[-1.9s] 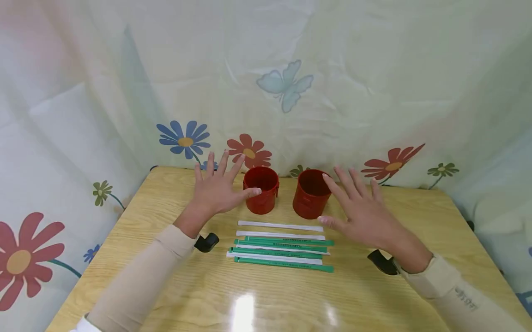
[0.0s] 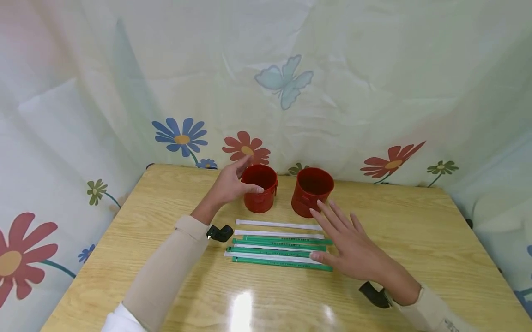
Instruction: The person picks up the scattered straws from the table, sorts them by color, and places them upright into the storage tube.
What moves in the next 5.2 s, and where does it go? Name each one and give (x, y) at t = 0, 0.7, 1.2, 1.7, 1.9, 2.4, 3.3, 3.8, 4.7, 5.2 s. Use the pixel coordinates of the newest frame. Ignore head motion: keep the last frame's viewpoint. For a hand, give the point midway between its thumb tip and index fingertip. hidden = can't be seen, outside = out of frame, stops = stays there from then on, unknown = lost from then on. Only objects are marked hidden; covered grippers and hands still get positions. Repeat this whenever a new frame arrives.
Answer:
white wrapped straw: (279, 224) (279, 224) (279, 224) (278, 224) (279, 224) (280, 222) (287, 198) (297, 182) (288, 149) (280, 132)
right hand: (323, 232) (322, 231) (325, 223) (317, 227) (318, 231) (323, 234) (320, 228) (312, 220) (291, 184) (282, 169)

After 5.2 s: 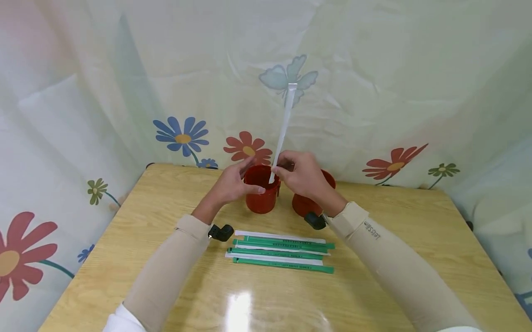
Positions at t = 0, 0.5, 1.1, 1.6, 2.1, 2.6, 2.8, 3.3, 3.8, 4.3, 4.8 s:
white wrapped straw: (283, 133) (274, 134) (269, 140) (262, 166) stops
right hand: (283, 170) (278, 169) (276, 172) (280, 176) (296, 199) (323, 226) (325, 228) (325, 238) (325, 241) stops

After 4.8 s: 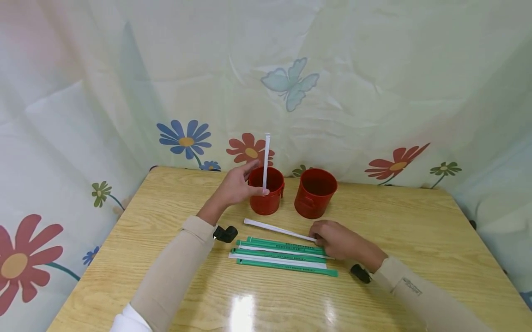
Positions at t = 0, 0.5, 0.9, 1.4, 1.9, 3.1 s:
white wrapped straw: (286, 231) (301, 218) (303, 191) (298, 168) (292, 147) (277, 140)
right hand: (327, 242) (327, 240) (318, 223) (310, 205) (301, 186) (283, 174)

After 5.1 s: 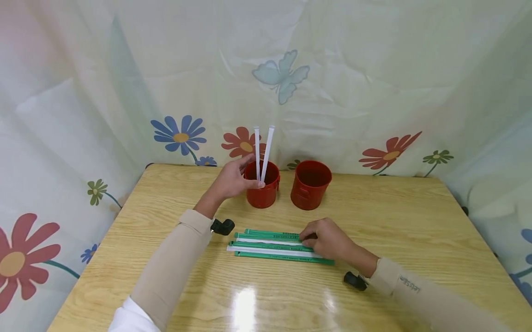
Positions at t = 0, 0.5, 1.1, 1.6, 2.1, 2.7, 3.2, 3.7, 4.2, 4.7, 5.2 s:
white wrapped straw: (283, 243) (284, 242) (286, 240) (290, 202) (289, 156) (286, 134) (279, 134) (274, 137) (272, 160) stops
right hand: (313, 242) (313, 246) (323, 247) (311, 220) (297, 183) (289, 161) (284, 159) (280, 160) (280, 163) (287, 176) (296, 208)

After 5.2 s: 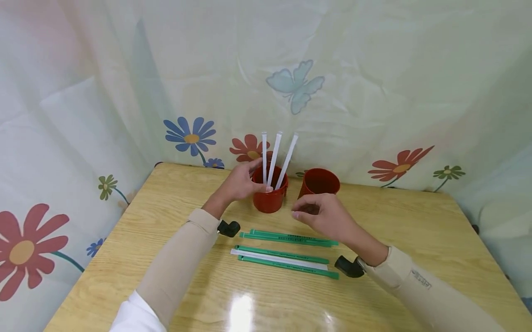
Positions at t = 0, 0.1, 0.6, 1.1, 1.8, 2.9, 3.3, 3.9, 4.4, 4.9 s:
right hand: (304, 215) (307, 220) (317, 240) unknown

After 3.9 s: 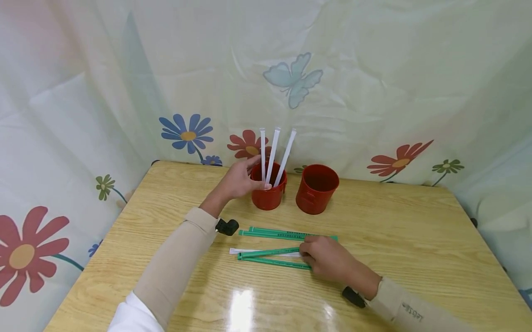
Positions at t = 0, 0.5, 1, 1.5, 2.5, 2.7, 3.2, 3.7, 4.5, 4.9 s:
white wrapped straw: (278, 255) (278, 252) (283, 250) (294, 211) (306, 155) (305, 149) (297, 134) (289, 132) (280, 146) (288, 160)
right hand: (316, 258) (316, 254) (324, 258) (317, 238) (306, 192) (305, 185) (297, 171) (292, 165) (291, 174) (300, 185)

